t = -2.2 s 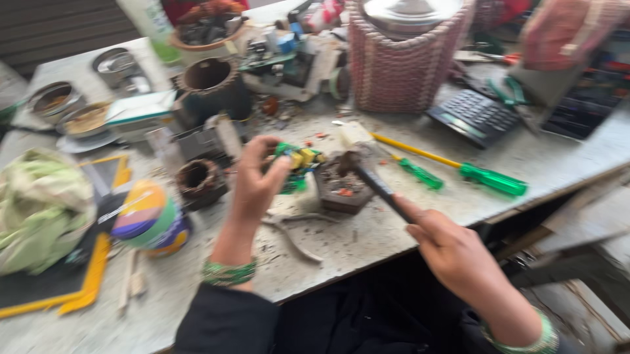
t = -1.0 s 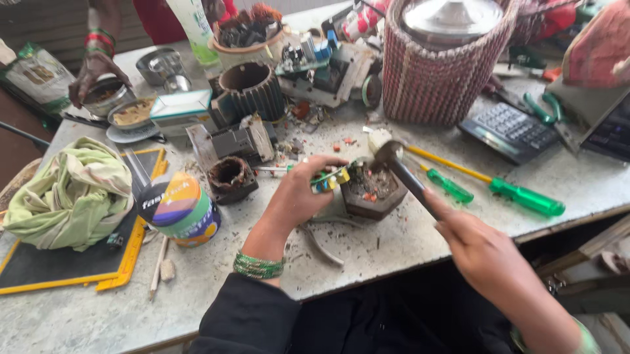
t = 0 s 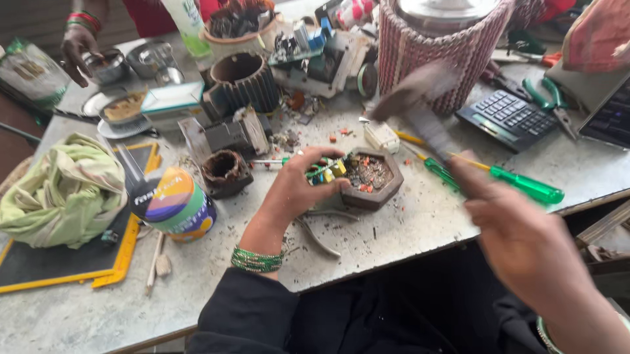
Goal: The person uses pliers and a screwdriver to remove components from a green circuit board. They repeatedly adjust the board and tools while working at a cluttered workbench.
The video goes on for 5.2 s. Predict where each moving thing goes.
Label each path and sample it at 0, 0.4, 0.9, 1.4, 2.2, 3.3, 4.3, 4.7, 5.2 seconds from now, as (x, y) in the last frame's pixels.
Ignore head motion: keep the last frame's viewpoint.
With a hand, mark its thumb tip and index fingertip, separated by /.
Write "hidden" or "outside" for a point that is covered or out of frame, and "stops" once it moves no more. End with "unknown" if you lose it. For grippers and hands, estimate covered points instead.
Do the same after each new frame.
green circuit board with yellow components: (328, 170) (322, 168) (324, 166) (329, 165) (278, 137) (305, 296) (331, 306) (341, 304) (360, 320)
dark-handled hammer: (440, 146) (449, 138) (451, 128) (397, 173) (472, 167) stops
silver long-nose pliers: (313, 226) (313, 226) (313, 226) (313, 226) (313, 226) (416, 279) (433, 318) stops
left hand: (347, 186)/(340, 154) (343, 184)/(336, 154) (341, 180)/(336, 153) (348, 179)/(342, 151) (264, 137)/(270, 114) (266, 291)/(289, 275) (320, 300)/(319, 278) (338, 310)/(331, 282) (374, 327)/(354, 286)
right hand: (480, 221)/(466, 177) (475, 214)/(467, 184) (460, 197)/(476, 157) (418, 212)/(411, 172) (380, 232)/(361, 218) (424, 286)/(423, 261) (431, 316)/(438, 301) (426, 339)/(428, 303) (423, 323)/(430, 288)

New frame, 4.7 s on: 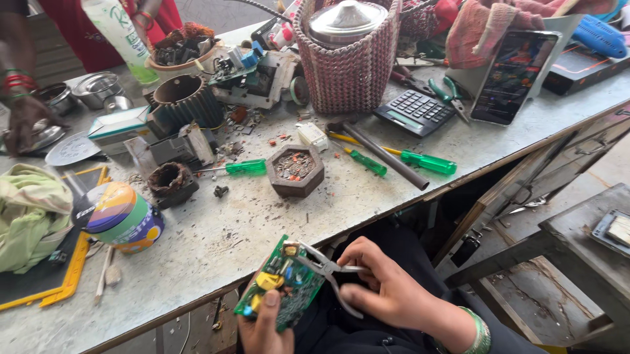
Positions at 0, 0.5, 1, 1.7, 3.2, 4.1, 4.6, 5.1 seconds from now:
green circuit board with yellow components: (281, 285) (287, 290) (289, 287) (253, 227) (280, 259) (263, 212) (263, 216) (276, 213)
silver long-nose pliers: (330, 270) (333, 269) (336, 265) (345, 224) (306, 221) (309, 190) (328, 206) (312, 206)
left hand: (275, 289)/(272, 269) (296, 291)/(283, 263) (297, 285)/(293, 267) (245, 215)/(254, 209) (290, 255)/(286, 232) (265, 202)/(272, 192) (260, 205)/(270, 197) (289, 226)/(281, 195)
right hand: (342, 295)/(343, 266) (341, 283)/(341, 252) (348, 283)/(340, 268) (346, 241)/(338, 209) (317, 231)/(316, 208) (309, 211)/(311, 175) (343, 220)/(332, 193) (315, 200)/(309, 174)

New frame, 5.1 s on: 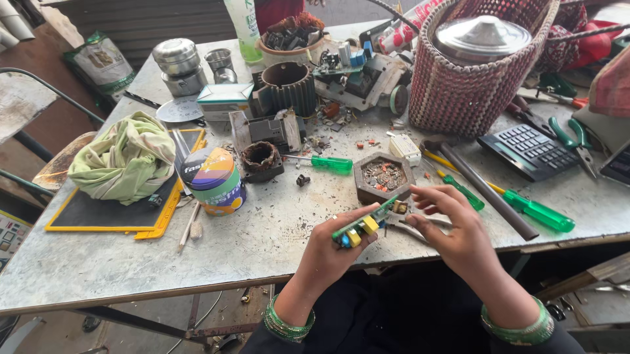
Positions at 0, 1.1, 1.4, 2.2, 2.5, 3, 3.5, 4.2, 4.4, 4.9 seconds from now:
green circuit board with yellow components: (365, 223) (352, 226) (360, 234) (359, 230) (359, 230) (356, 233) (359, 238) (363, 237) (367, 238) (370, 243)
left hand: (376, 241)/(375, 206) (369, 241)/(366, 208) (368, 243)/(373, 213) (375, 242)/(371, 212) (373, 241)/(368, 213) (368, 247)/(367, 215) (368, 253)/(370, 222) (374, 249)/(374, 217) (379, 253)/(383, 222) (376, 254)/(386, 223)
right hand: (411, 222)/(411, 192) (397, 237)/(407, 215) (391, 230)/(396, 220) (398, 220)/(402, 206) (394, 227)/(398, 203) (406, 217)/(394, 230) (402, 236)/(398, 231) (395, 240)/(395, 228) (428, 224)/(401, 251) (412, 234)/(401, 243)

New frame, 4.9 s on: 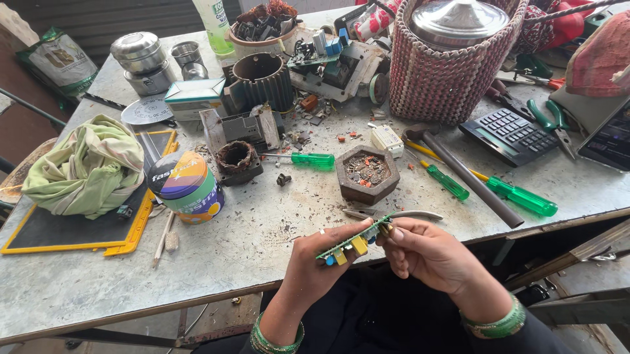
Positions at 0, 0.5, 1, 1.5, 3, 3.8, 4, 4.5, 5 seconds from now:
green circuit board with yellow components: (352, 243) (349, 234) (352, 236) (347, 234) (317, 224) (330, 235) (335, 231) (370, 243) (360, 231)
silver long-nose pliers: (394, 215) (394, 215) (394, 215) (394, 215) (369, 241) (356, 242) (367, 238) (391, 227) (387, 252)
left hand: (359, 253)/(368, 221) (359, 248)/(360, 217) (362, 250)/(364, 217) (358, 247)/(357, 214) (319, 224)/(321, 203) (348, 242)/(340, 211) (352, 243)/(341, 210) (380, 248)/(370, 217) (362, 244)/(383, 218)
right hand: (395, 230)/(385, 239) (382, 230)/(384, 220) (402, 211)/(390, 229) (384, 219)/(382, 214) (372, 260)/(387, 224) (359, 256)/(386, 215) (371, 238)/(385, 217) (395, 222)/(395, 202) (408, 222)/(385, 240)

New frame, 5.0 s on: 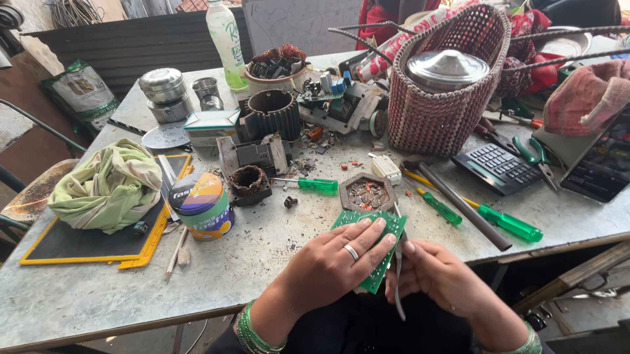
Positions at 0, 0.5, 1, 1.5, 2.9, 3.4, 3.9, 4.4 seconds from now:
green circuit board with yellow components: (369, 246) (396, 194) (360, 228) (344, 246) (359, 260) (350, 286) (341, 286) (309, 302)
silver long-nose pliers: (399, 254) (431, 211) (392, 238) (404, 256) (443, 273) (433, 281) (453, 298) (428, 319)
left hand: (371, 259)/(390, 235) (335, 216)/(333, 196) (364, 231)/(355, 205) (343, 241)/(331, 202) (369, 290)/(333, 220) (347, 272)/(345, 240) (319, 270)/(334, 239) (285, 284)/(301, 254)
right hand: (411, 243)/(390, 260) (425, 229)/(412, 230) (391, 271)/(392, 251) (384, 290)/(387, 266) (388, 308)/(385, 301) (392, 304)/(393, 295) (429, 304)/(396, 304) (401, 326)/(396, 325)

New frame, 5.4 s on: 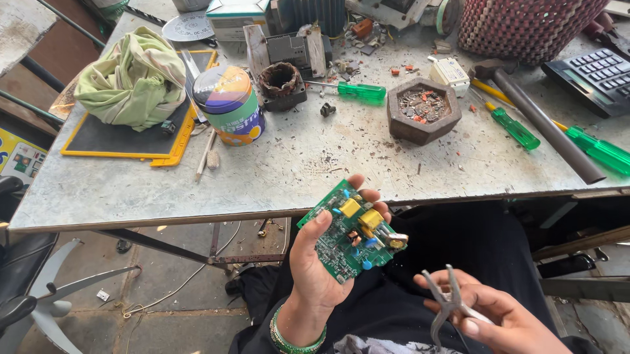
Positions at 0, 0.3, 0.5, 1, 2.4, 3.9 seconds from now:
green circuit board with yellow components: (348, 231) (358, 240) (362, 243) (377, 255) (393, 259) (334, 215)
silver long-nose pliers: (451, 303) (456, 296) (445, 289) (449, 280) (443, 267) (482, 150)
left hand: (324, 213)/(359, 179) (334, 225)/(374, 187) (337, 224)/(380, 189) (367, 233)/(403, 204) (394, 253)/(395, 209) (312, 207)/(325, 181)
right hand: (459, 318)/(451, 318) (477, 330)/(438, 300) (463, 339)/(461, 319) (453, 308)/(465, 297) (453, 289)/(443, 285) outside

